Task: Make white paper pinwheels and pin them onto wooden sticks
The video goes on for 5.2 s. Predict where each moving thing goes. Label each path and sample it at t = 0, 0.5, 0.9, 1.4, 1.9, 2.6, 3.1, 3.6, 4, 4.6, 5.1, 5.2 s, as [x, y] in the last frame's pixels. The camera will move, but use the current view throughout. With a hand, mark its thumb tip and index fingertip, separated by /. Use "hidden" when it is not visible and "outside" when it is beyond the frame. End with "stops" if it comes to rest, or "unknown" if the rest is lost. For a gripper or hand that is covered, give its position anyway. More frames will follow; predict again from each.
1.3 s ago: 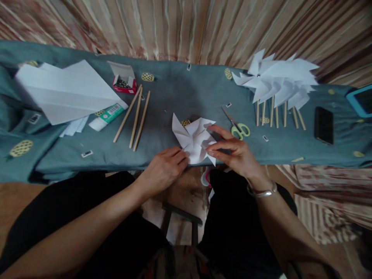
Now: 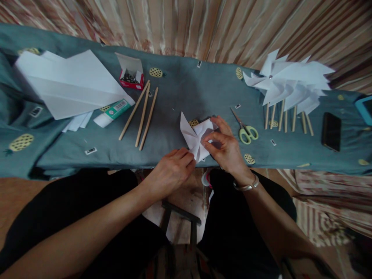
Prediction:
left hand: [191, 167]/[192, 166] [191, 168]/[191, 166] [191, 168]/[191, 166] [192, 168]/[191, 166] [192, 167]/[191, 166] [192, 160]/[192, 158] [202, 149]/[205, 146] [198, 146]/[202, 146] stops
right hand: [204, 141]/[203, 143] [204, 141]/[203, 143] [203, 140]/[202, 142] [202, 141]/[202, 141] [202, 142]/[200, 142] [206, 151]/[195, 142] [208, 150]/[197, 141] [212, 153]/[197, 141] [212, 151]/[198, 141] [212, 149]/[201, 139] [208, 147]/[198, 144] [209, 148]/[199, 144]

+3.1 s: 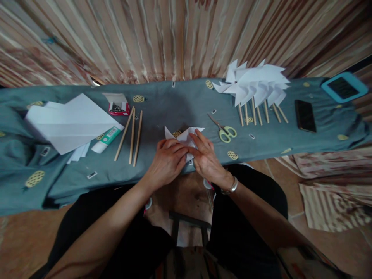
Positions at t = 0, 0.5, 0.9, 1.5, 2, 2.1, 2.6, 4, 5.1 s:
white paper pinwheel: [186, 143] [187, 144] [187, 144] [187, 143] [186, 144] [186, 144] [187, 144] [180, 144] [167, 123]
left hand: [186, 156]/[190, 152] [184, 154]/[188, 152] [184, 154]/[188, 152] [185, 155]/[189, 152] [184, 154]/[188, 153] [184, 154]/[187, 152] [184, 155]/[188, 153] [177, 142]/[181, 142] [172, 138]/[169, 132]
right hand: [194, 155]/[183, 149] [199, 157]/[184, 149] [198, 155]/[185, 149] [197, 154]/[186, 147] [193, 153]/[185, 151] [194, 153]/[186, 151] [197, 155]/[185, 148] [193, 153]/[181, 143] [176, 153]/[172, 125]

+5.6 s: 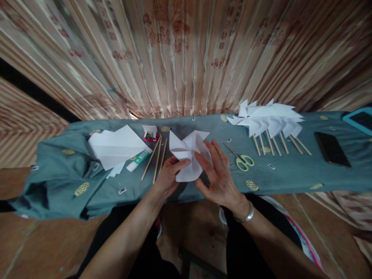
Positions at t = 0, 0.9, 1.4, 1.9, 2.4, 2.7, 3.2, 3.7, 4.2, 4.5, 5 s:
white paper pinwheel: [190, 153] [189, 157] [190, 156] [192, 154] [193, 154] [194, 154] [191, 152] [153, 137] [97, 133] [96, 132] [101, 133]
left hand: [195, 161]/[192, 157] [196, 161]/[193, 156] [195, 158]/[191, 155] [196, 156]/[194, 153] [198, 157]/[195, 153] [198, 156]/[195, 151] [194, 154]/[190, 150] [154, 140]/[150, 136] [101, 136]/[95, 131] [100, 136]/[94, 129] [104, 137]/[97, 131]
right hand: [197, 176]/[194, 154] [199, 178]/[191, 158] [202, 166]/[202, 161] [203, 160]/[205, 165] [205, 159]/[205, 163] [204, 160]/[205, 163] [206, 160]/[205, 163] [207, 156]/[206, 156] [153, 137]/[149, 138] [149, 135]/[147, 131] unknown

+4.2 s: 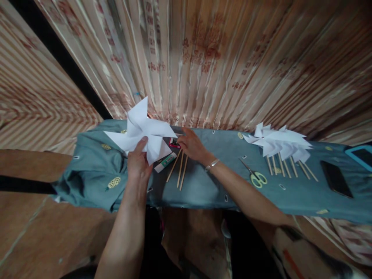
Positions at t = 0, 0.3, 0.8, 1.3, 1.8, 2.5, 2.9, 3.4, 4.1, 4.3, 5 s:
white paper pinwheel: [144, 134] [144, 134] [147, 135] [151, 135] [152, 133] [181, 142] [200, 144] [210, 146] [209, 149] [213, 151] [223, 158]
metal thumbtack: hidden hidden hidden hidden hidden [212, 158] [218, 162] [222, 159] [222, 163] [240, 161] [226, 162]
left hand: [147, 138]/[142, 132] [147, 138]/[141, 130] [150, 139]/[144, 132] [153, 139]/[148, 132] [155, 139]/[150, 133] [183, 144]/[179, 140] [203, 147]/[198, 145] [212, 148]/[206, 142] [213, 151]/[208, 149] [218, 154]/[212, 151] [227, 162]/[223, 160]
right hand: [181, 143]/[177, 144] [174, 140]/[172, 137] unknown

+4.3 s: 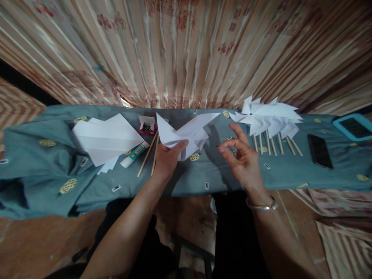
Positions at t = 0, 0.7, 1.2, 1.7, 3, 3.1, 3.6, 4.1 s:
white paper pinwheel: [185, 138] [197, 145] [197, 147] [197, 148] [201, 147] stops
metal thumbtack: [219, 147] [201, 150] [202, 152] [202, 152] [204, 152] stops
left hand: [191, 141]/[186, 137] [201, 150]/[198, 147] [202, 151]/[199, 148] [204, 152]/[199, 149] stops
right hand: [217, 148]/[217, 151] [205, 152]/[203, 155] [205, 153]/[205, 156] [204, 153]/[204, 156] [205, 154]/[227, 124] [206, 153]/[229, 124] [206, 154]/[231, 125] [205, 154]/[225, 127]

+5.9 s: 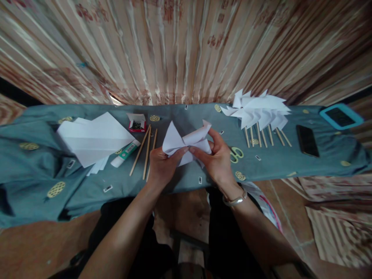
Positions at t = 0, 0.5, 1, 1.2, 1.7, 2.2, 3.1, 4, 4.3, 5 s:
white paper pinwheel: [187, 144] [187, 144] [186, 145] [186, 144] [187, 146] [197, 145] [197, 163] [215, 163] stops
wooden stick: [153, 152] [153, 152] [153, 152] [153, 152] [153, 152] [153, 152] [171, 157] [189, 159] [191, 159] [193, 159]
metal thumbtack: [189, 147] [188, 147] [187, 147] [188, 147] [189, 150] [199, 146] hidden hidden hidden hidden
left hand: [187, 149]/[184, 147] [187, 148]/[185, 145] [186, 148]/[185, 148] [186, 148]/[185, 147] [189, 151]/[186, 147] [177, 151]/[177, 140] [175, 153]/[175, 149] [189, 161]/[195, 163] [189, 163]/[196, 165] [185, 166]/[195, 163]
right hand: [189, 147]/[201, 127] [188, 147]/[199, 129] [187, 149]/[195, 132] [188, 147]/[196, 132] [189, 151]/[196, 137] [198, 147]/[205, 136] [204, 161]/[211, 136] [217, 164]/[235, 131] [219, 164]/[230, 133] [218, 162]/[229, 136]

